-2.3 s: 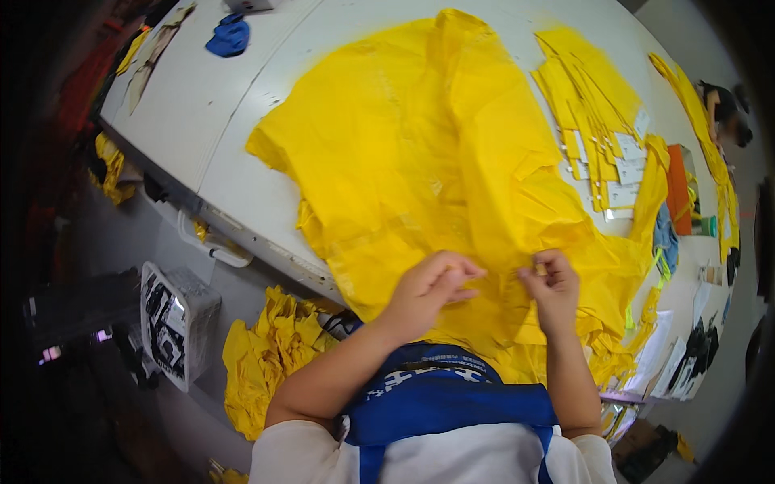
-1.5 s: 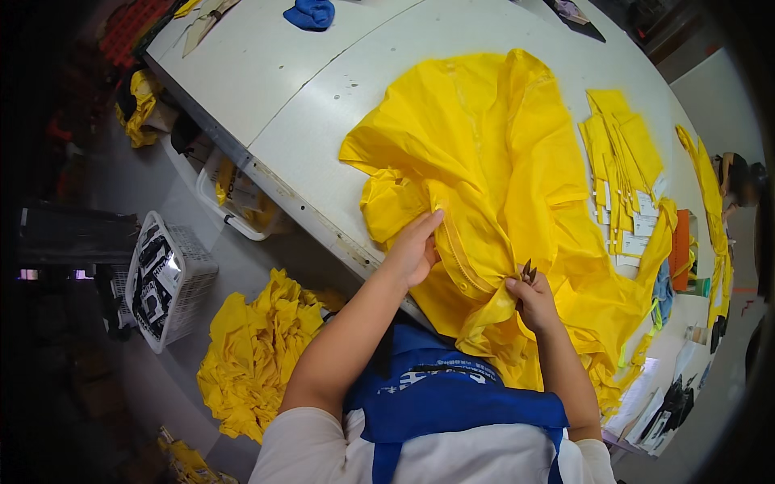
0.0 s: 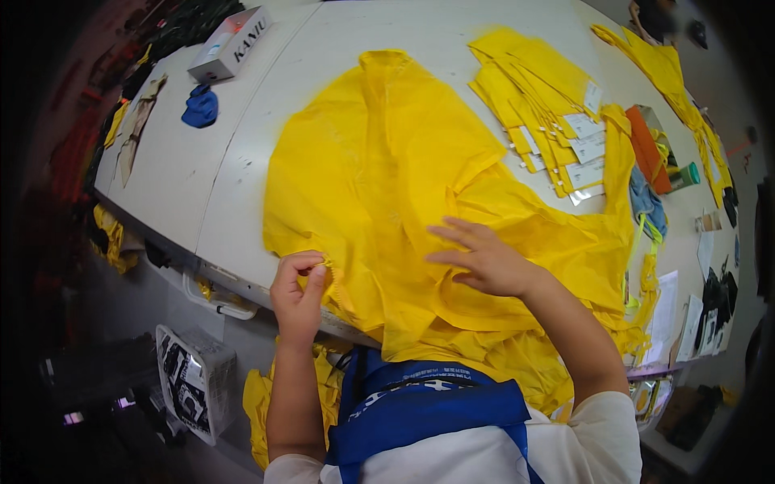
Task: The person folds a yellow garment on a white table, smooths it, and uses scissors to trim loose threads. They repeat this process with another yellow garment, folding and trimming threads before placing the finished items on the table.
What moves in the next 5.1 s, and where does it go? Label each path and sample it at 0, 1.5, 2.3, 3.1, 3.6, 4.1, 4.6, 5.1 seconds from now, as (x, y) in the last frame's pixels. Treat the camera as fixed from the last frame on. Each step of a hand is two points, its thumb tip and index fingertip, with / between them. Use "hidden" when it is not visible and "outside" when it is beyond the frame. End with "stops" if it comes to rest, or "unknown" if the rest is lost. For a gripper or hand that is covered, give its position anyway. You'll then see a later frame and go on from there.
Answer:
yellow raincoat: (418, 218) (412, 230) (422, 230) (466, 245) (482, 250) (465, 252) (459, 252) (454, 252)
small thread scissors: hidden hidden hidden hidden hidden (657, 290) (520, 268) (587, 254)
left hand: (318, 267)/(317, 263) (433, 299)/(435, 287) (425, 289)/(424, 277) (441, 307)/(446, 297) (437, 301)/(438, 305) (441, 305)/(442, 310) (445, 316)/(445, 310) (431, 313)/(433, 307)
right hand: (470, 270)/(457, 255) (455, 296)/(449, 278) (456, 312)/(460, 292) (477, 339)/(477, 335) (622, 295)/(631, 288) (653, 291)/(659, 292) (491, 315)/(483, 306) (586, 290)/(576, 296)

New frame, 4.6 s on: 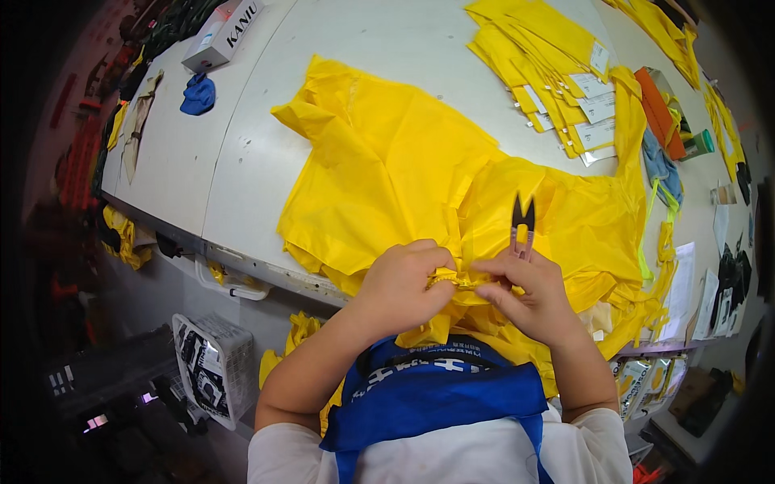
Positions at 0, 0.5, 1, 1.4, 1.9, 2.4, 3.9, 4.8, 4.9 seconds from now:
yellow raincoat: (454, 212) (451, 213) (491, 216) (496, 222) (509, 223) (517, 223) (476, 216) (461, 169) (451, 167)
small thread scissors: (522, 226) (596, 209) (550, 214) (528, 216) (623, 215) (631, 192) hidden hidden hidden
left hand: (443, 283)/(444, 276) (429, 280)/(431, 274) (403, 298)/(412, 273) (396, 311)/(409, 303) (375, 304)/(383, 288) (360, 260)/(368, 237) (341, 48)/(347, 47) (434, 7)/(448, 8) (433, 2)/(448, 6)
right hand: (493, 280)/(483, 270) (597, 251)/(587, 257) (659, 256)/(668, 244) (519, 223)/(540, 225) (598, 224)/(599, 201) (624, 191)/(619, 199) (569, 303)/(584, 293) (473, 208)/(472, 201) (472, 207)/(472, 201)

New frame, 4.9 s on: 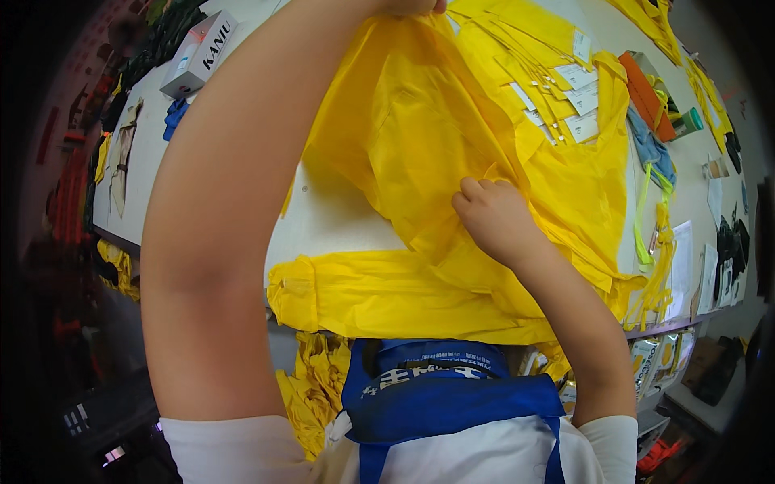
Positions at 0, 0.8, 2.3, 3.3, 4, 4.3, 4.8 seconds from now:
yellow raincoat: (448, 181) (450, 167) (476, 206) (445, 203) (435, 210) (432, 210) (442, 216)
left hand: (415, 10)/(430, 13) (409, 19)/(419, 15) outside (481, 268)/(481, 259) (469, 270)/(463, 267) (474, 273)/(468, 267) (406, 263)/(403, 255)
right hand: (472, 218)/(471, 212) (515, 287)/(508, 279) (596, 274)/(598, 289) (553, 292)/(557, 287) (546, 296)/(552, 293) (549, 295)/(555, 293) (587, 294)/(593, 290)

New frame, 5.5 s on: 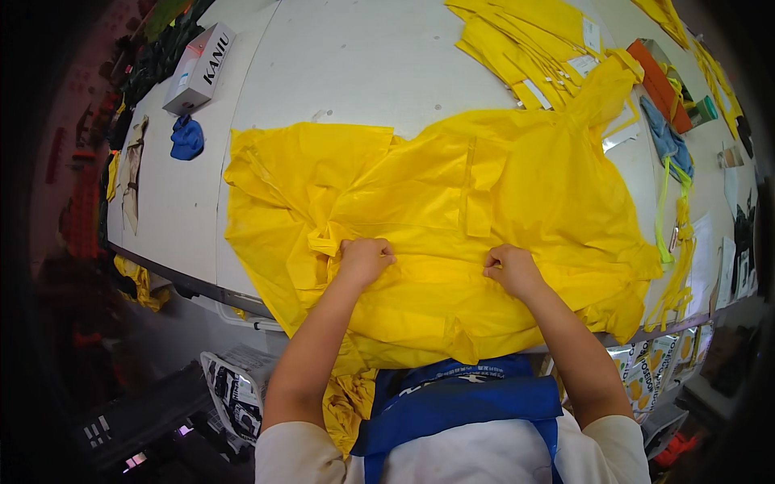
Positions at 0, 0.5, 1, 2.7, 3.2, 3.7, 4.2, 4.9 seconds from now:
yellow raincoat: (436, 236) (420, 233) (401, 247) (394, 276) (389, 283) (425, 249) (420, 237) (393, 245)
left hand: (393, 260)/(387, 257) (382, 280)/(376, 269) (363, 315)/(361, 311) (346, 308)/(328, 285) (348, 327)/(335, 307) (334, 333)/(333, 321) (333, 226)/(314, 204) (245, 245)/(248, 246)
right hand: (487, 272)/(492, 266) (506, 267)/(514, 262) (392, 319)/(376, 307) (374, 332)/(372, 326) (373, 339)/(374, 333) (546, 174)/(567, 152) (600, 137)/(598, 135) (660, 161)/(646, 156)

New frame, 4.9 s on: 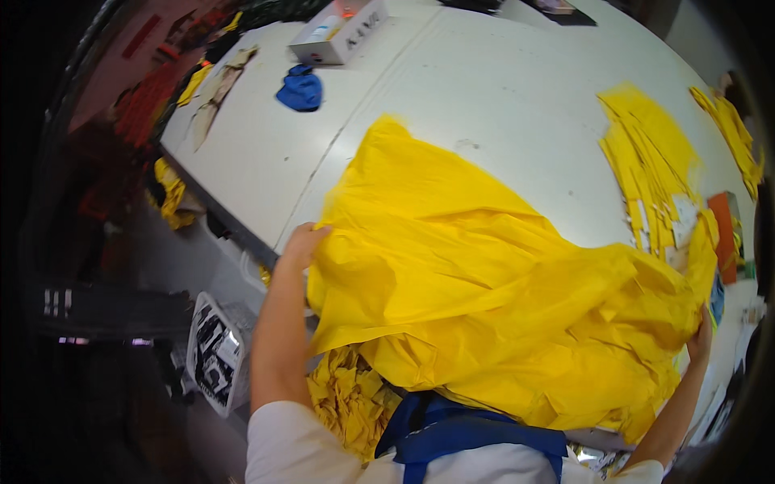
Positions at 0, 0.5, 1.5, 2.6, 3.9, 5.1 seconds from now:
yellow raincoat: (490, 296) (545, 212) hidden (550, 254) (544, 261) (533, 213)
left hand: (331, 225)/(330, 227) (109, 94)/(113, 90) unknown

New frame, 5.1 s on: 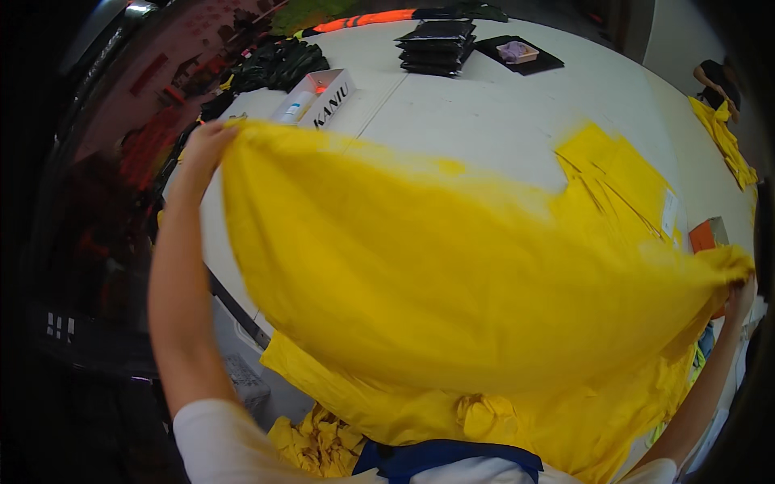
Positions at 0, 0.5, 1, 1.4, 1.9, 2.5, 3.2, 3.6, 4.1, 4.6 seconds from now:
yellow raincoat: (472, 296) (467, 315) (458, 318) (462, 329) (507, 333) (549, 369) (592, 381) (580, 382) (566, 386) (563, 385)
small thread scissors: hidden hidden hidden hidden hidden hidden hidden (700, 421) (667, 452) outside
left hand: (240, 128)/(243, 130) (295, 289)/(271, 269) (286, 336)/(287, 330) (278, 329)/(268, 316) (478, 409)/(488, 390) (541, 457)/(553, 450) (566, 469)/(571, 454) (582, 468)/(591, 455) (575, 473)/(584, 467) (566, 478)/(579, 471)
right hand: (751, 274)/(746, 265) (631, 337)/(649, 316) unknown

